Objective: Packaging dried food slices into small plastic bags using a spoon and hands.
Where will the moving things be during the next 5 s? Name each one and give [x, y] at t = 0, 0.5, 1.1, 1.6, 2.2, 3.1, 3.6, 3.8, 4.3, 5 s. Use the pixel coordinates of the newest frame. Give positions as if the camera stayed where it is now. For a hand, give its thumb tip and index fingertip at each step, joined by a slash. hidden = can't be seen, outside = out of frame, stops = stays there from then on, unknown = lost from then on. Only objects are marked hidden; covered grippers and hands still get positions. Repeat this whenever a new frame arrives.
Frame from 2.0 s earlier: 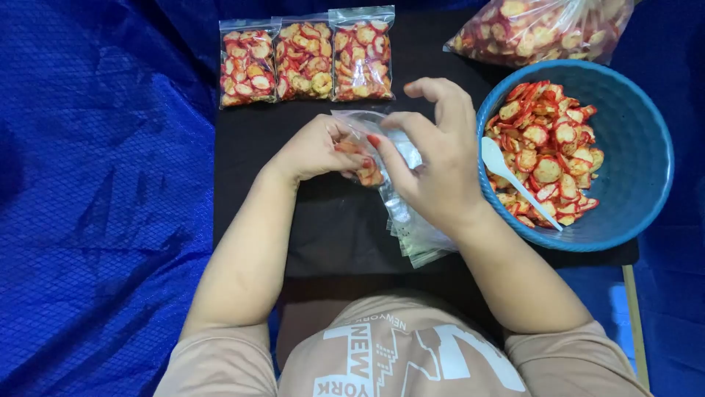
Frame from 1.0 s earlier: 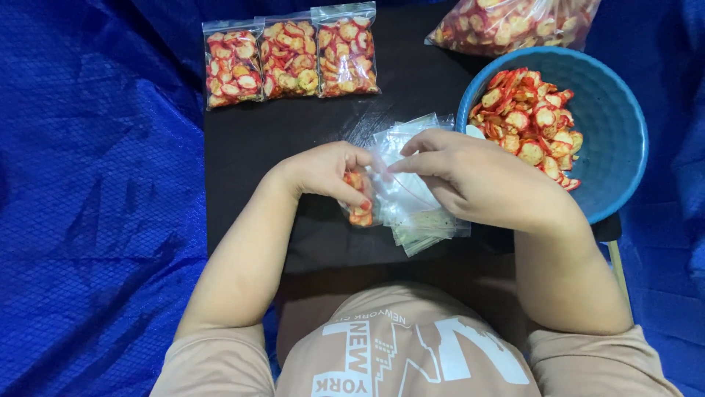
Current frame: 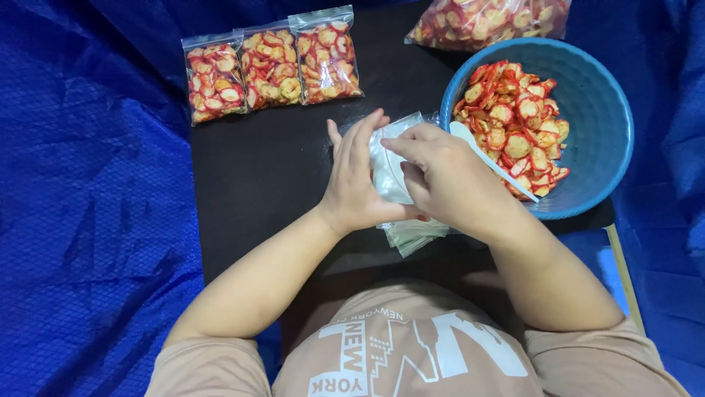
small clear zip bag partly filled with slices: [386, 171] [407, 164] [426, 139] [426, 148] [423, 146] stops
white plastic spoon: [485, 158] [485, 158] [493, 152] [572, 137] [534, 155] [544, 109] [535, 147] [515, 147] [526, 135] [523, 146]
left hand: [428, 212]/[379, 117] [433, 198]/[403, 116] [460, 170]/[429, 95] [453, 181]/[430, 109] [449, 176]/[425, 106] [450, 178]/[425, 107] [450, 178]/[427, 108] [453, 184]/[425, 102] [449, 177]/[426, 106] [450, 176]/[426, 107]
right hand: [412, 166]/[383, 143] [482, 141]/[472, 124] [502, 170]/[503, 177] [578, 174]/[572, 159] [546, 189]/[539, 186] [540, 140]/[523, 127] [547, 183]/[546, 177] [523, 169]/[516, 168] [537, 162]/[523, 143] [523, 171]/[522, 159]

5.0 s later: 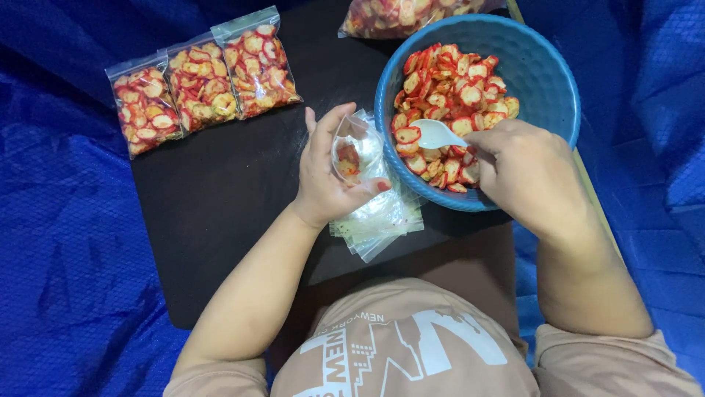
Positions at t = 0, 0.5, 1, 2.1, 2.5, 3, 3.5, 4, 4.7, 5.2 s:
small clear zip bag partly filled with slices: [352, 150] [352, 151] [353, 149] [351, 150] [352, 153] [305, 152] [310, 153] [324, 150] [327, 151] [335, 166]
white plastic spoon: [456, 140] [441, 142] [411, 121] [449, 155] [420, 123] [456, 119] [475, 136] [459, 150] [457, 147] [389, 121]
left hand: [387, 182]/[351, 112] [392, 188]/[347, 108] [384, 182]/[348, 112] [382, 180]/[348, 109] [383, 182]/[349, 113] [260, 139]/[318, 94] [278, 158]/[325, 102] [303, 167]/[338, 103] [318, 173]/[345, 105] [330, 194]/[354, 118]
right hand: [472, 160]/[470, 148] [468, 146]/[454, 139] [460, 135]/[433, 120] [475, 168]/[463, 153] [458, 138]/[438, 124] [499, 135]/[475, 123] [508, 152]/[492, 138] [477, 168]/[480, 167] [490, 157]/[477, 148] [437, 130]/[411, 120]

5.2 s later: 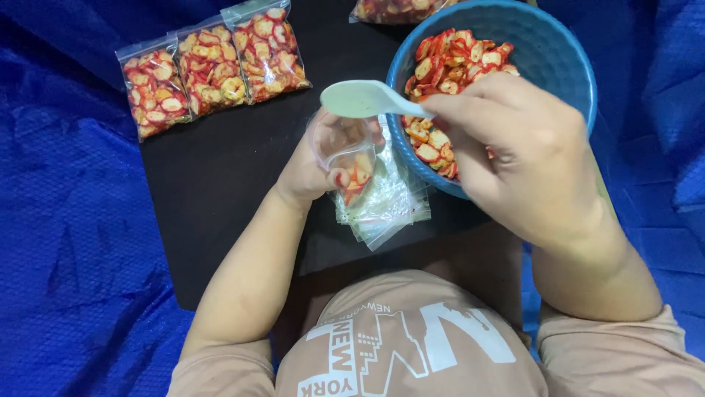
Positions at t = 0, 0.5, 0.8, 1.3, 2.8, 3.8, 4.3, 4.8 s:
small clear zip bag partly filled with slices: [345, 152] [322, 141] [343, 146] [346, 143] [321, 151] [325, 80] [320, 75] [309, 79]
white plastic spoon: [402, 106] [490, 127] [496, 153] [475, 154] [484, 150] stops
left hand: [340, 179]/[366, 104] [302, 148]/[340, 84] [340, 183]/[361, 92] [332, 188]/[371, 99] [323, 198]/[341, 98] [322, 135]/[327, 95] [308, 119]/[325, 86] [320, 116]/[322, 94]
right hand: [451, 116]/[425, 105] [535, 149]/[512, 127] [531, 183]/[524, 172] [512, 167]/[489, 157] [357, 241]/[367, 165] [345, 123]/[339, 75] [343, 130]/[345, 71] [342, 133]/[336, 74]

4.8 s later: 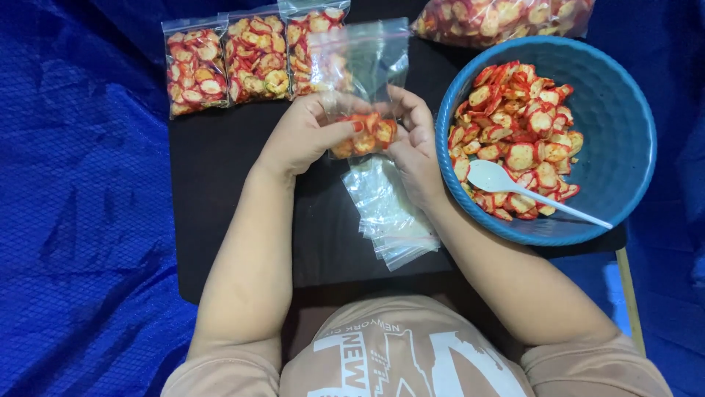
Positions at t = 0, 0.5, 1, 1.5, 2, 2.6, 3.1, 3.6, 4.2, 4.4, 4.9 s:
small clear zip bag partly filled with slices: [360, 90] [344, 88] [340, 90] [333, 85] [339, 88] [353, 101] [359, 104] [340, 79] [340, 92] stops
left hand: [365, 130]/[371, 107] [364, 124]/[362, 100] [363, 124]/[367, 109] [359, 115]/[361, 108] [359, 117]/[359, 105] [361, 115]/[367, 109] [369, 170]/[374, 122] [366, 144]/[370, 103] [366, 132]/[367, 118] [361, 122]/[361, 115] [363, 126]/[363, 112]
right hand: [382, 150]/[388, 90] [383, 152]/[386, 91] [378, 137]/[386, 95] [384, 121]/[376, 105] [383, 121]/[373, 107] [377, 130]/[372, 134] [374, 146]/[376, 130] [368, 142]/[378, 107] [377, 131]/[377, 115] [379, 129]/[375, 118] [376, 128]/[372, 118]

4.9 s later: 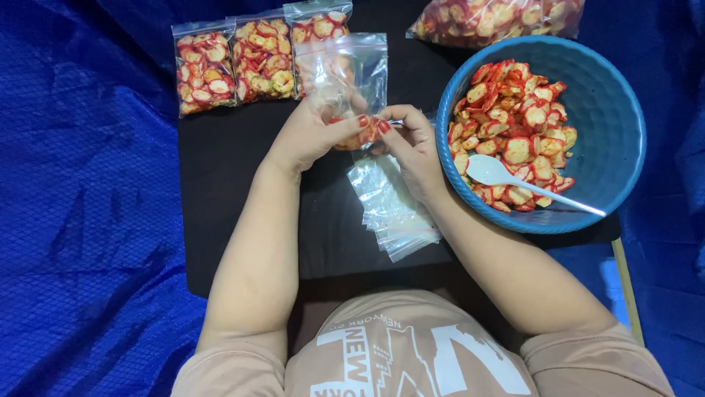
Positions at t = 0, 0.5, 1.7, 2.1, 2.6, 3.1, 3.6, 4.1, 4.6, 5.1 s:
small clear zip bag partly filled with slices: [347, 90] [346, 94] [345, 92] [348, 92] [353, 95] [361, 92] [379, 101] [362, 130] [445, 126] [471, 164]
left hand: [368, 120]/[367, 107] [367, 115]/[371, 106] [364, 109]/[366, 106] [369, 113]/[367, 112] [370, 119]/[370, 115] [372, 117]/[377, 104] [375, 141]/[372, 111] [368, 164]/[373, 121] [279, 173]/[381, 116] [422, 212]/[433, 183]
right hand: [380, 123]/[377, 114] [377, 132]/[388, 102] [370, 134]/[382, 107] [371, 134]/[382, 104] [372, 133]/[383, 105] [382, 124]/[387, 111] [386, 120]/[374, 116] [369, 147]/[360, 139] [462, 150]/[444, 142] [471, 194]/[461, 187]

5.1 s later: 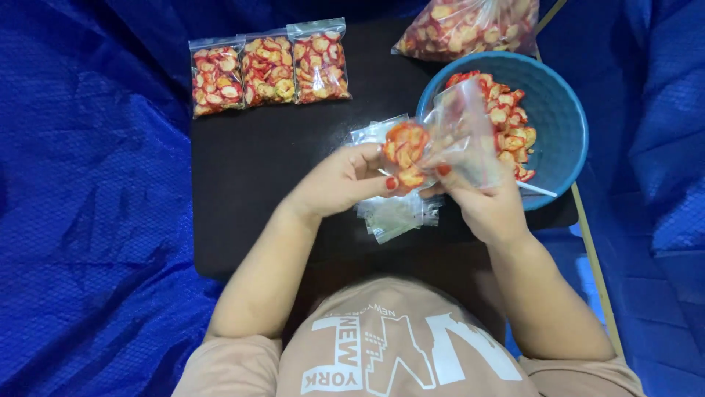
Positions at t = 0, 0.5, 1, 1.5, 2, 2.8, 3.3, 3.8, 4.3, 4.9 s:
small clear zip bag partly filled with slices: [438, 143] [407, 182] [398, 168] [390, 158] [395, 160] [394, 173] [408, 171] [412, 173] [415, 173] [420, 174]
left hand: [401, 186]/[410, 164] [375, 203]/[382, 195] [367, 186]/[363, 172] [378, 184]/[363, 160] [382, 195]/[364, 159] [404, 220]/[350, 135] [443, 212]/[398, 130] [436, 210]/[408, 133] [438, 211]/[414, 133] [443, 208]/[418, 134]
right hand: [438, 165]/[430, 161] [417, 180]/[414, 179] [398, 173]/[398, 166] [399, 153]/[399, 145] [418, 146]/[419, 141] [414, 192]/[414, 154] [438, 166]/[421, 148] [436, 166]/[428, 142] [440, 168]/[429, 133] [443, 167]/[434, 127]

